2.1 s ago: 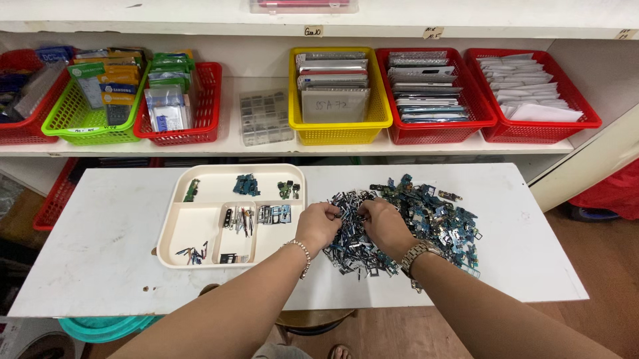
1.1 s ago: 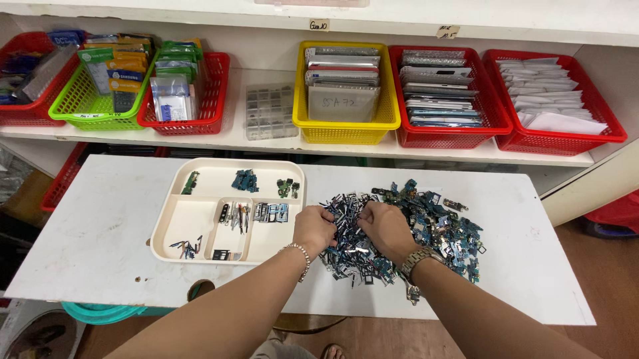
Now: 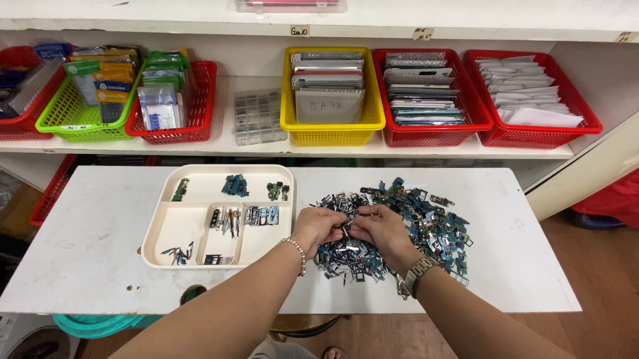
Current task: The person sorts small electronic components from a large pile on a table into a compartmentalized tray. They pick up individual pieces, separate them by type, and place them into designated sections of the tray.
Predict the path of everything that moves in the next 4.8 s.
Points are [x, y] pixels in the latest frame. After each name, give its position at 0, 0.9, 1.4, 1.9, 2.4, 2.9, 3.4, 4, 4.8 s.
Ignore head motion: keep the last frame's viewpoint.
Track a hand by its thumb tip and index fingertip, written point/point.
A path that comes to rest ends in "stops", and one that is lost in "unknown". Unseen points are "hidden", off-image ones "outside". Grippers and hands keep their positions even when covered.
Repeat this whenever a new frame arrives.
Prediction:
small black and silver component: [347, 223] [222, 251] [225, 253] stops
thin phone button strip: hidden hidden hidden hidden hidden [356, 216] [349, 210] [343, 212] [311, 213]
left hand: [342, 216]/[345, 220] [209, 252]/[221, 245] [225, 235]/[226, 230] [315, 232]/[318, 227] [326, 247]/[327, 238] [350, 217]/[353, 216] [341, 212]/[341, 207] [337, 209]/[339, 207] [305, 214]/[307, 209]
right hand: [359, 216]/[359, 212] [229, 248]/[235, 246] [238, 233]/[246, 232] [354, 230]/[350, 227] [351, 238]/[355, 233] [360, 216]/[358, 224] [356, 204]/[352, 206] [350, 214]/[347, 222] [319, 216]/[316, 217]

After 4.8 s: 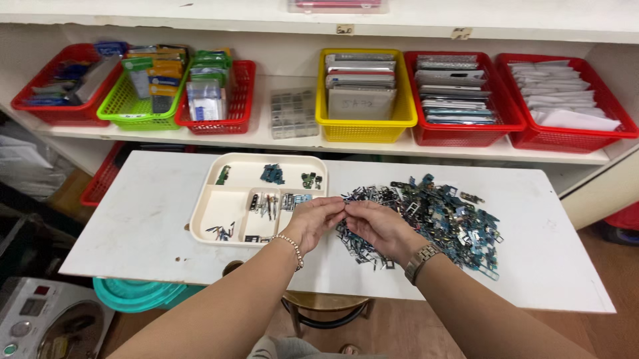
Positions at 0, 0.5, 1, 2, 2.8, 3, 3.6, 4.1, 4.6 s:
thin phone button strip: [345, 204] [268, 204] [237, 199] hidden hidden hidden hidden hidden hidden
small dark blue electronic part: hidden hidden hidden hidden hidden [391, 227] [386, 222] [378, 215] [380, 216]
left hand: [339, 205]/[341, 201] [263, 209]/[259, 208] [233, 196]/[234, 197] [341, 205]/[344, 208] [376, 230]/[379, 231] [382, 230]/[384, 227] [369, 224]/[372, 222] [370, 211]/[371, 217] [373, 216]/[374, 220]
right hand: [354, 207]/[351, 208] [273, 201]/[275, 201] [236, 196]/[239, 198] [375, 214]/[377, 213] [396, 237]/[401, 235] [396, 232]/[400, 235] [389, 229]/[392, 227] [386, 213]/[384, 222] [387, 210]/[383, 216]

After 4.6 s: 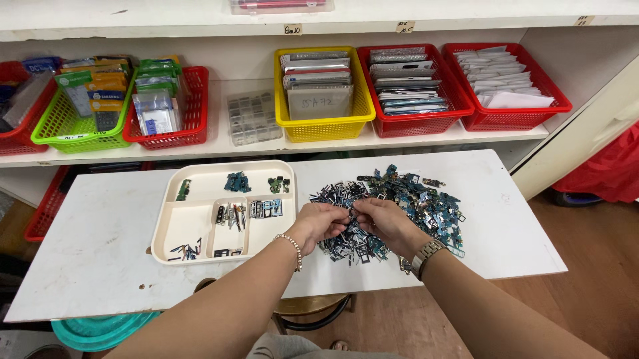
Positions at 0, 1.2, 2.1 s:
small dark blue electronic part: [352, 210] [332, 197] [275, 198]
left hand: [346, 212]/[348, 216] [323, 198]/[324, 202] [276, 186]/[280, 190]
right hand: [359, 204]/[356, 211] [344, 196]/[336, 191] [301, 171]/[301, 172]

